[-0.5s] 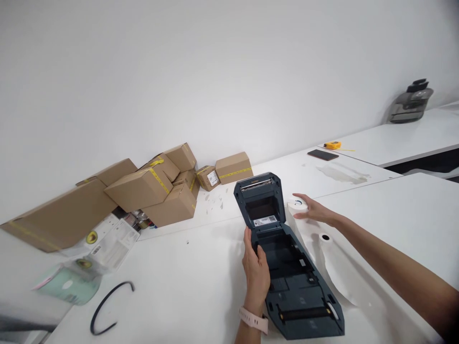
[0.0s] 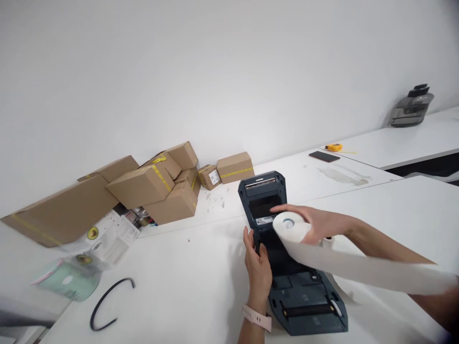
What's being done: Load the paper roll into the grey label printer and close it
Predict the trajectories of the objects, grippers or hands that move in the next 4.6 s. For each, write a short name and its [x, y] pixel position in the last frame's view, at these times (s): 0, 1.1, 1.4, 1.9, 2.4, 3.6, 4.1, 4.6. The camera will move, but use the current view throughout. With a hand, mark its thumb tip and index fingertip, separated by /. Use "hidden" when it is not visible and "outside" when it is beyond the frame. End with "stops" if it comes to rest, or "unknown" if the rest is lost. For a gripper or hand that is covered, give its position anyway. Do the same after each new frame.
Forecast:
grey label printer: [293, 269] [285, 267] [287, 268] [290, 265] [293, 271] [296, 278] [295, 281] [294, 284]
large white paper roll: [292, 232] [282, 256] stops
left hand: [260, 243]/[246, 228] [259, 244]/[246, 229] [259, 243]/[248, 230] [259, 247]/[246, 235] [271, 288]/[251, 266] outside outside outside
right hand: [301, 252]/[270, 217] [287, 276]/[267, 253] [267, 234]/[266, 233] [280, 187]/[267, 186] [338, 318]/[313, 286] [342, 315]/[315, 296] [335, 317]/[308, 294] [311, 304]/[299, 288]

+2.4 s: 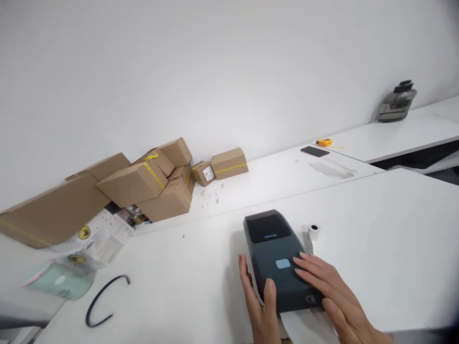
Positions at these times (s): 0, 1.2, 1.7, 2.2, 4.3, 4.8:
grey label printer: [280, 260] [282, 266] [281, 270] [280, 272] hidden hidden
left hand: [259, 277]/[242, 258] [308, 329]/outside [313, 340]/outside outside unknown
right hand: [319, 300]/[297, 273] [322, 297]/[298, 282] [315, 299]/[293, 280] [295, 289]/[285, 276] unknown

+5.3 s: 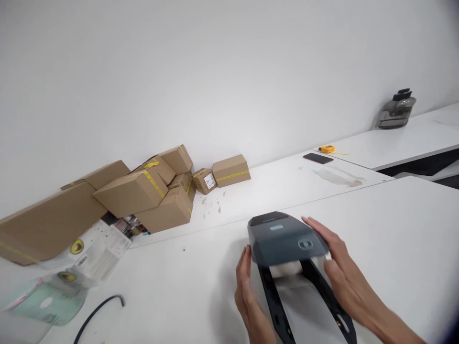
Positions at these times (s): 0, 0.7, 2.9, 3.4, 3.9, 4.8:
small white paper roll: [326, 248] [326, 248] [326, 248] [317, 247] [301, 259] [284, 263]
left hand: [239, 274]/[244, 252] [262, 257]/[253, 242] [260, 254]/[251, 239] [259, 255]/[252, 240] [259, 255]/[264, 250] [264, 270]/[268, 251]
right hand: [323, 257]/[309, 225] [275, 190]/[279, 171] unknown

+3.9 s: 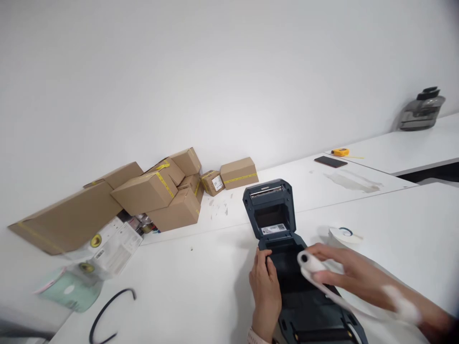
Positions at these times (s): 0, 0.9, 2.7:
grey label printer: [296, 280] [298, 284] [302, 294]
small white paper roll: [309, 265] [293, 271] hidden
left hand: [266, 259]/[271, 254] [271, 274]/[275, 255] outside
right hand: [314, 273]/[303, 261] [285, 266]/[288, 274] [346, 340]/[320, 313]

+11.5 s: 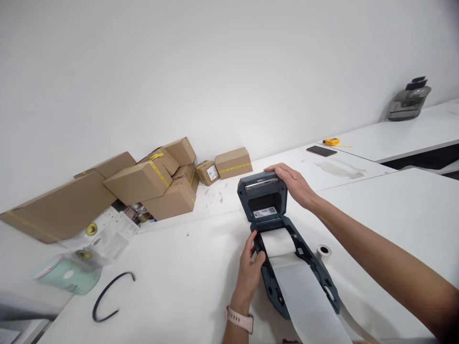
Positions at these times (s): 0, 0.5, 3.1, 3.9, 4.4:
left hand: [264, 248]/[255, 232] [254, 289]/[246, 274] [265, 290]/[255, 270] [237, 241]/[234, 227] [260, 234]/[252, 223]
right hand: [276, 168]/[264, 172] [321, 275]/[304, 271] [336, 289]/[321, 253] [307, 227]/[296, 202] [266, 162]/[266, 157]

